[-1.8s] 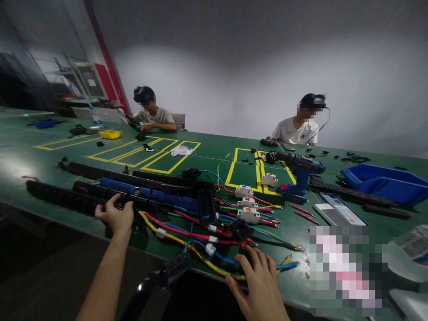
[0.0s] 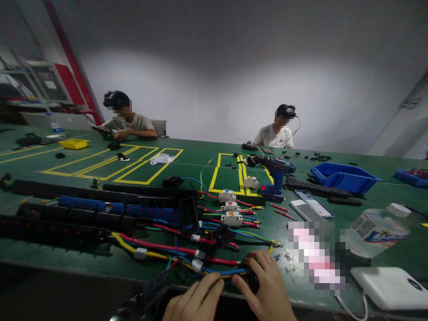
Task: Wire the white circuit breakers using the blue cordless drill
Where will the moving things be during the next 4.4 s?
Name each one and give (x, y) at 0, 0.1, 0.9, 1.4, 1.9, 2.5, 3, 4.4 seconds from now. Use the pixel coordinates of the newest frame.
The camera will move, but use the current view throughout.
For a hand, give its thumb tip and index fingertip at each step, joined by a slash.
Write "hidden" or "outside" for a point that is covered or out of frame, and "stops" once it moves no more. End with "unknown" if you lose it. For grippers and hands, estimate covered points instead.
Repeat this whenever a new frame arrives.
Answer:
right hand: (238, 272)/(242, 264) (239, 272)/(242, 265) (238, 275)/(246, 284) (218, 271)/(222, 276) (218, 270)/(219, 282) (231, 277)/(236, 272) (232, 275)/(236, 274) (239, 264)/(239, 244)

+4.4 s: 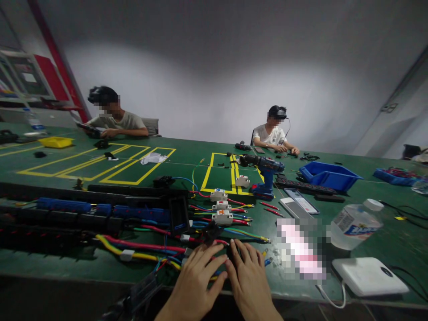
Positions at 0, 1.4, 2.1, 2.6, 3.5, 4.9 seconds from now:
small black plastic module: (211, 234) (208, 206) (208, 211) (205, 215) stops
left hand: (220, 270)/(228, 257) (203, 198)/(206, 197) (202, 214)/(209, 206) (213, 246)/(221, 235) (223, 254)/(226, 257) (210, 240)/(214, 236)
right hand: (229, 260)/(229, 241) (228, 259)/(231, 238) (245, 239)/(235, 231) (244, 235)/(232, 229) (243, 234)/(232, 228) (248, 222)/(243, 220)

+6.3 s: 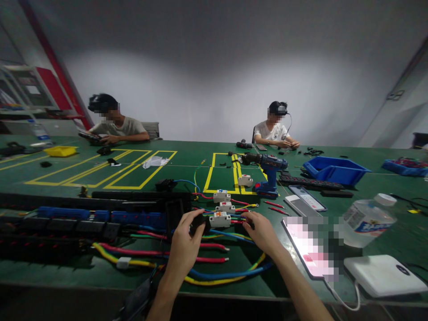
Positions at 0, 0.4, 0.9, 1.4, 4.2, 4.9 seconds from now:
white circuit breaker: (245, 181) (245, 181) (244, 180) (244, 182) (241, 247) (239, 247)
left hand: (202, 221)/(204, 210) (201, 251)/(206, 242) (218, 260)/(226, 260) (216, 262)/(225, 260) (262, 315)/(278, 317) (219, 243)/(225, 238)
right hand: (246, 221)/(241, 217) (249, 205)/(244, 203) (242, 182)/(239, 175) (243, 181)/(240, 177) (249, 252)/(236, 230) (247, 250)/(235, 237)

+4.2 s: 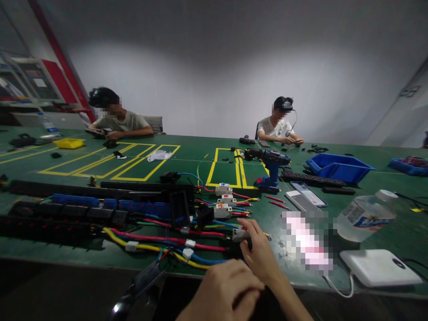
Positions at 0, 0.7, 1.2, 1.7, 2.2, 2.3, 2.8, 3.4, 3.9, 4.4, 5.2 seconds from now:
left hand: (259, 293)/(273, 296) (220, 232)/(226, 228) (221, 232)/(226, 227) (221, 233)/(226, 228) (220, 234)/(226, 232) (220, 235)/(226, 233) (219, 242)/(225, 243) (214, 246)/(222, 242) (212, 243)/(216, 239) (213, 242)/(220, 237) (216, 242)/(221, 239)
right hand: (248, 241)/(237, 220) (246, 239)/(235, 226) (247, 236)/(240, 225) (244, 230)/(241, 219) (239, 231)/(235, 220) (239, 231)/(235, 222) (242, 233)/(235, 224) (243, 237)/(234, 227) stops

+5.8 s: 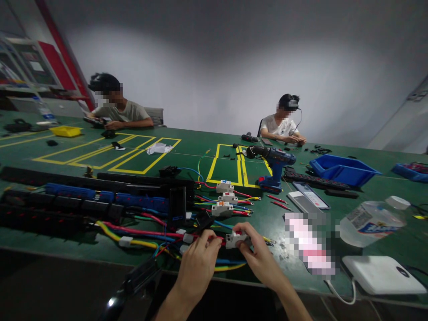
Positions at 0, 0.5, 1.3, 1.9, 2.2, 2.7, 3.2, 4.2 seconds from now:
left hand: (216, 243)/(222, 239) (216, 239)/(220, 244) (222, 245)/(232, 238) (223, 244)/(232, 231) stops
right hand: (241, 241)/(234, 230) (237, 242)/(233, 231) (241, 247)/(235, 235) (254, 226)/(249, 225) (251, 218)/(246, 212) (250, 215)/(245, 212) (251, 195)/(246, 194) (241, 192)/(237, 190)

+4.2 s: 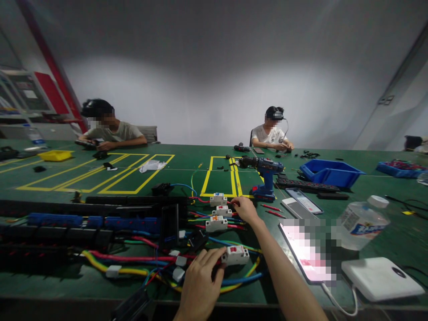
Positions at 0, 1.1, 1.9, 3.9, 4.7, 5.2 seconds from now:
blue cordless drill: (267, 174) (267, 174) (267, 172) (290, 196) (258, 194) (246, 193)
left hand: (217, 263)/(227, 248) (218, 262)/(227, 247) (218, 263)/(226, 247) (217, 258)/(222, 236) (220, 256)/(225, 244) (219, 254)/(225, 244)
right hand: (234, 204)/(231, 202) (239, 201)/(236, 198) (256, 175)/(273, 173) (279, 193)/(278, 183) (261, 198)/(249, 183) (249, 193)/(241, 185)

